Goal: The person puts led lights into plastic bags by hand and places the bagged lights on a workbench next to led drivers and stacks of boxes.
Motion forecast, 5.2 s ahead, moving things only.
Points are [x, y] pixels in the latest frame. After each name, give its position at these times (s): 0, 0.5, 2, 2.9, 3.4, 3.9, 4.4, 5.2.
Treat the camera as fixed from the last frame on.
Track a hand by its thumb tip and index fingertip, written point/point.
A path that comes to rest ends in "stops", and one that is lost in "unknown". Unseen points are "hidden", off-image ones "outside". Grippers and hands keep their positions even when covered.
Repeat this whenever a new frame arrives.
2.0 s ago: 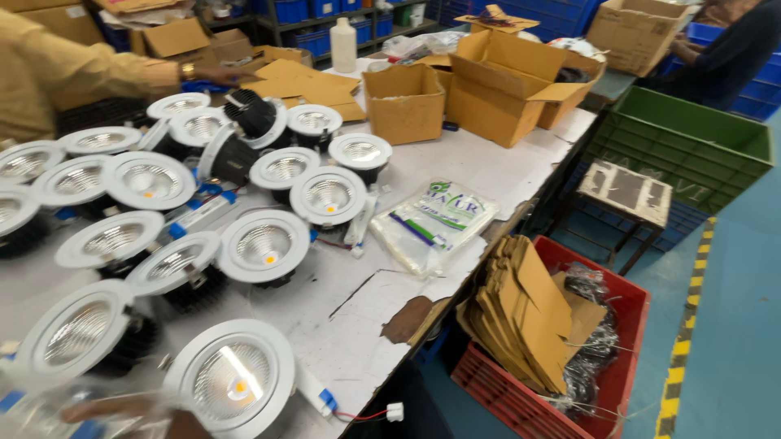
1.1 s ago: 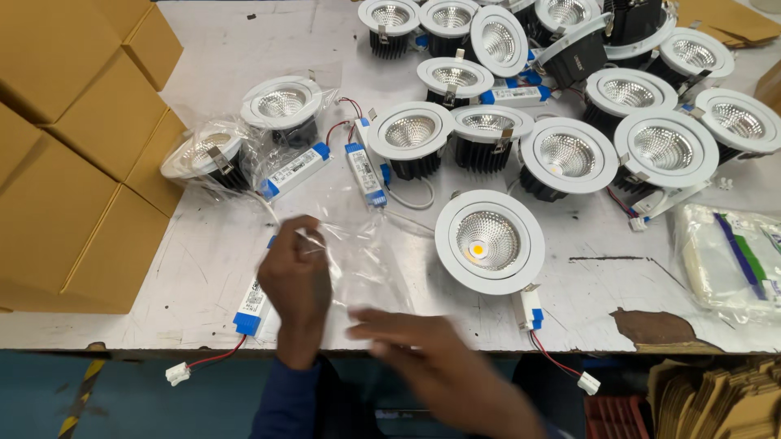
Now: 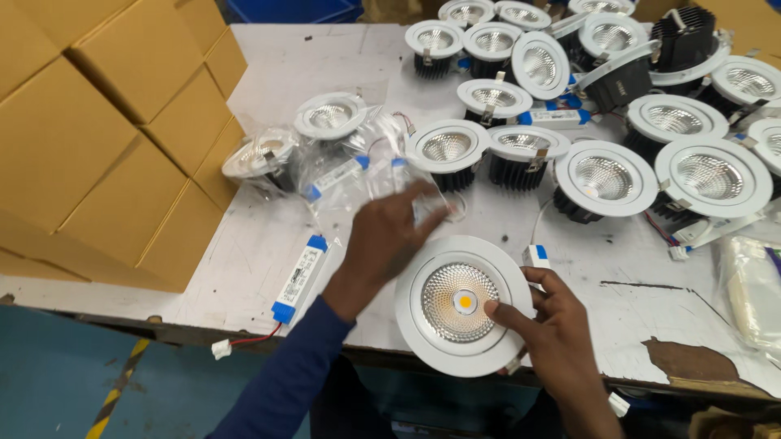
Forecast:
white round LED downlight: [464, 305] [479, 272] [470, 241] [428, 251] [426, 185] [444, 245] [443, 241] [466, 246]
clear plastic bag: [372, 177] [433, 189] [433, 205] [409, 224] [414, 185] [432, 245] [434, 221] [460, 213]
left hand: [448, 211]/[433, 196] [491, 316]/[500, 294] [406, 250]/[394, 241] [368, 287]/[354, 275] [395, 251]/[384, 246] [419, 266]/[417, 259] [418, 278]/[399, 243] [426, 287]/[415, 247]
right hand: [491, 304]/[510, 273] [510, 295]/[530, 252] [517, 264]/[498, 262] [472, 265]/[469, 260] [515, 237]/[520, 241] [478, 233]/[493, 217] [436, 293]/[476, 223] [473, 279]/[514, 255]

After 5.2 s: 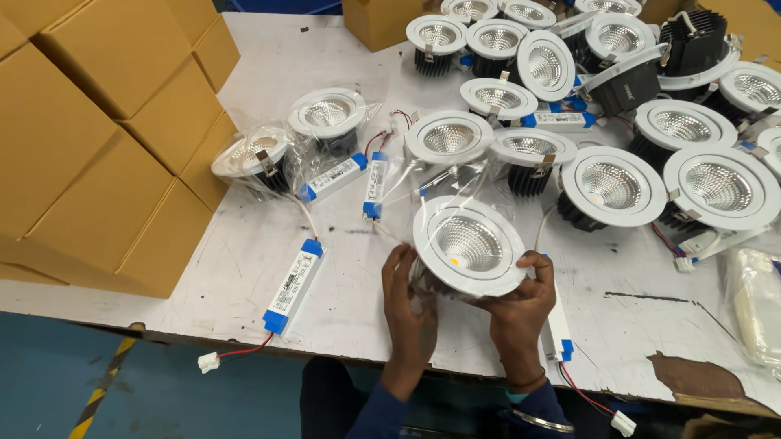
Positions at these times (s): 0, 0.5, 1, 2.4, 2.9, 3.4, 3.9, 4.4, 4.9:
white round LED downlight: [467, 248] [470, 246] [492, 232] [413, 241] [393, 243] [399, 229] [402, 213] [390, 194] [464, 196]
clear plastic bag: [461, 213] [457, 208] [466, 192] [406, 212] [408, 204] [406, 198] [415, 180] [401, 155] [459, 153]
left hand: [425, 289]/[413, 248] [412, 276]/[387, 238] [420, 264]/[412, 229] [448, 296]/[433, 250] [367, 282]/[383, 256] [379, 264]/[403, 239] [423, 274]/[394, 226] [398, 269]/[374, 234] [423, 264]/[415, 232]
right hand: [474, 282]/[516, 257] [490, 284]/[521, 266] [530, 269]/[553, 253] [440, 305]/[465, 207] [450, 297]/[454, 284] [452, 253]/[460, 233] [475, 289]/[490, 241] [474, 273]/[476, 242] [446, 272]/[460, 239]

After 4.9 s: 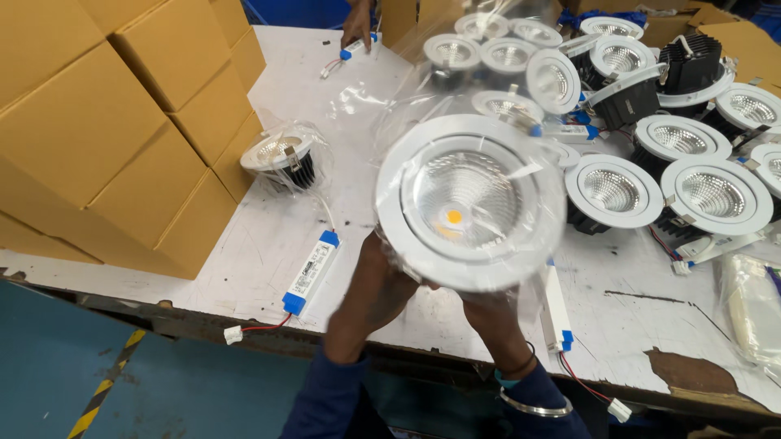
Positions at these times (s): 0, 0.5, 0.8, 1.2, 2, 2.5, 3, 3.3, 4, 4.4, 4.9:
white round LED downlight: [469, 202] [528, 177] [511, 177] [373, 217] [355, 150] [366, 148] [366, 148] [366, 148] [325, 112] [328, 122] [328, 122]
clear plastic bag: [464, 165] [537, 174] [523, 181] [382, 230] [360, 146] [369, 152] [369, 152] [369, 152] [311, 97] [331, 120] [331, 120]
bagged LED downlight: [282, 156] [282, 156] [282, 156] [282, 156] [282, 156] [291, 146] [308, 123] [339, 99] [343, 85] stops
white round LED downlight: [461, 147] [461, 147] [461, 147] [461, 147] [461, 147] [461, 147] [461, 147] [461, 147] [461, 147] [461, 147] [436, 182]
white and blue LED driver: hidden [420, 280] [430, 269] [428, 294] [392, 219] [387, 194] stops
white and blue LED driver: [311, 272] [311, 272] [311, 272] [311, 272] [311, 272] [311, 272] [338, 205] [342, 182] [315, 178] stops
white and blue LED driver: hidden hidden hidden [433, 181] [433, 181] [433, 181] [433, 181] [433, 181] [433, 181] [429, 190] [380, 242]
left hand: [431, 257]/[425, 228] [458, 321]/[462, 308] [425, 296]/[389, 245] [370, 244]/[381, 231] [377, 175]/[340, 152] [319, 182]/[298, 164] [340, 179]/[340, 165] [340, 135]/[318, 102] [356, 147]/[358, 126] [429, 208]/[409, 186] [365, 276]/[355, 256]
right hand: [449, 272]/[463, 243] [476, 251]/[478, 240] [473, 249]/[499, 218] [442, 251]/[445, 226] [462, 295]/[464, 286] [457, 293]/[459, 285] [454, 287]/[456, 281] [453, 285]/[454, 279] [450, 284]/[452, 280] [453, 295]/[455, 290] [731, 310]/[739, 310]

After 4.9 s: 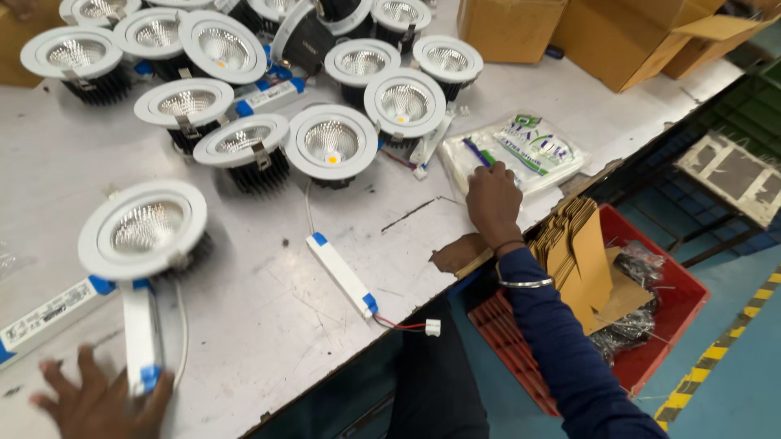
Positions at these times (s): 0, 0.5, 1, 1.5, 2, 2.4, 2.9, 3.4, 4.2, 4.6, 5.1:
white round LED downlight: [146, 232] [154, 279] stops
clear plastic bag: hidden [465, 180] [470, 204] [384, 195] [290, 219] [224, 315] [312, 295] [201, 342] [199, 424] [200, 421] [246, 374]
white and blue LED driver: [142, 335] hidden hidden hidden hidden [107, 391] stops
left hand: [160, 378]/[128, 368] [255, 299]/[232, 280] [441, 223]/[431, 220] [353, 224]/[350, 223] [315, 241]/[317, 233] outside outside/[184, 415] [17, 425]/[15, 416] [217, 324]/[212, 310] [198, 346]/[204, 331] [144, 379]/[155, 375]
right hand: [470, 180]/[474, 177] [485, 171]/[482, 172] [469, 232]/[468, 229] [445, 224]/[465, 175] [435, 194]/[461, 144] [339, 275]/[298, 229] [325, 275]/[328, 253] [327, 276]/[327, 271] [222, 331]/[229, 325] [211, 360]/[253, 350] [278, 283]/[284, 272]

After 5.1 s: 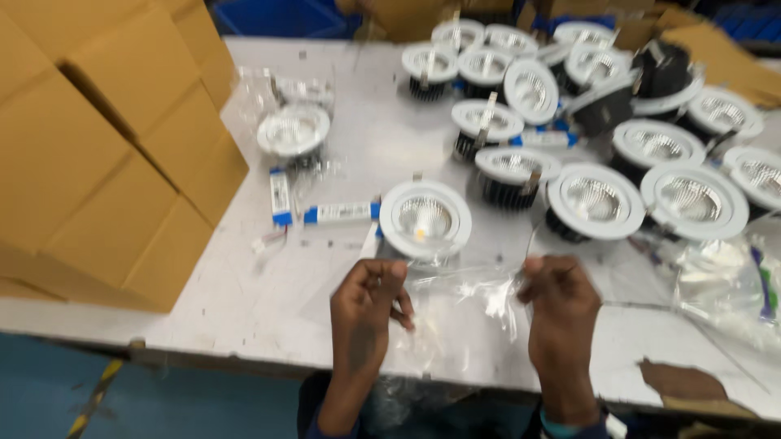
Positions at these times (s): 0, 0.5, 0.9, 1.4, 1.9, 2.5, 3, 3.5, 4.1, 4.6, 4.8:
white round LED downlight: [425, 222] [425, 222] [425, 222] [425, 222] [425, 222] [425, 222] [448, 244] [451, 252] [466, 244] [461, 235] [456, 235]
clear plastic bag: [458, 317] [453, 284] [441, 257] [469, 253] [461, 270] [317, 234] [243, 164] [419, 171] [413, 173] [401, 202] [404, 211]
white and blue LED driver: [370, 244] [370, 244] [370, 244] [370, 244] [370, 244] [370, 244] [370, 244] [370, 244] [386, 290] [367, 240] [374, 239]
left hand: [410, 272]/[410, 275] [406, 255]/[389, 236] [396, 230]/[382, 235] [494, 361]/[498, 336] [485, 381]/[478, 369] [294, 203]/[273, 211] [356, 186]/[344, 181] [454, 237]/[459, 219] [397, 253]/[373, 226] [393, 255]/[394, 251] [401, 266]/[399, 263]
right hand: [513, 271]/[522, 267] [526, 265]/[542, 282] [475, 303]/[490, 277] [457, 226]/[453, 195] [411, 223]/[421, 175] [462, 225]/[477, 199] [462, 255]/[464, 230] [468, 268]/[480, 214] [504, 252]/[492, 232] [504, 242]/[482, 241] [497, 242]/[479, 242]

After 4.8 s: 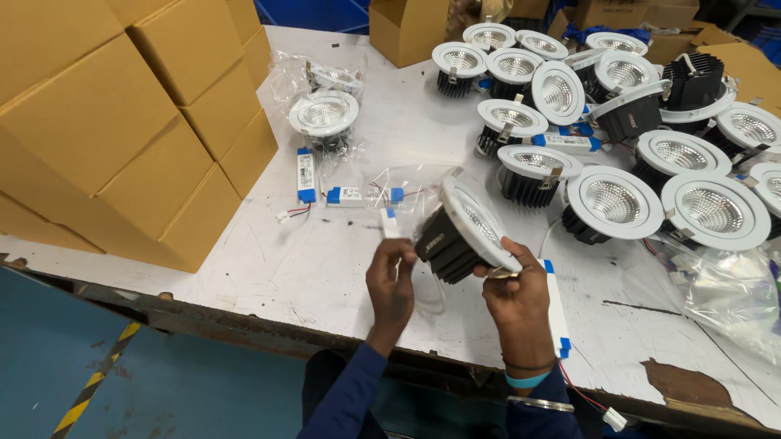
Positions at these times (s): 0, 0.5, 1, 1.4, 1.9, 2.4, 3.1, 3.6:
white round LED downlight: [469, 229] [459, 236] [458, 240] [462, 236] [455, 231] [457, 234] [445, 251] [434, 246]
clear plastic bag: [421, 201] [429, 206] [426, 214] [427, 211] [421, 207] [436, 207] [445, 222] [429, 210]
left hand: [414, 254]/[412, 251] [409, 235]/[406, 228] [409, 257]/[399, 259] [414, 261]/[412, 246] [406, 254]/[405, 238] [460, 275]/[410, 221] [417, 254]/[412, 237] [412, 283]/[385, 258]
right hand: [507, 240]/[490, 239] [494, 242]/[480, 230] [498, 246]/[483, 241] [507, 240]/[491, 241] [504, 237]/[490, 237] [498, 238]/[482, 235] [491, 272]/[509, 263] [483, 261]/[483, 257]

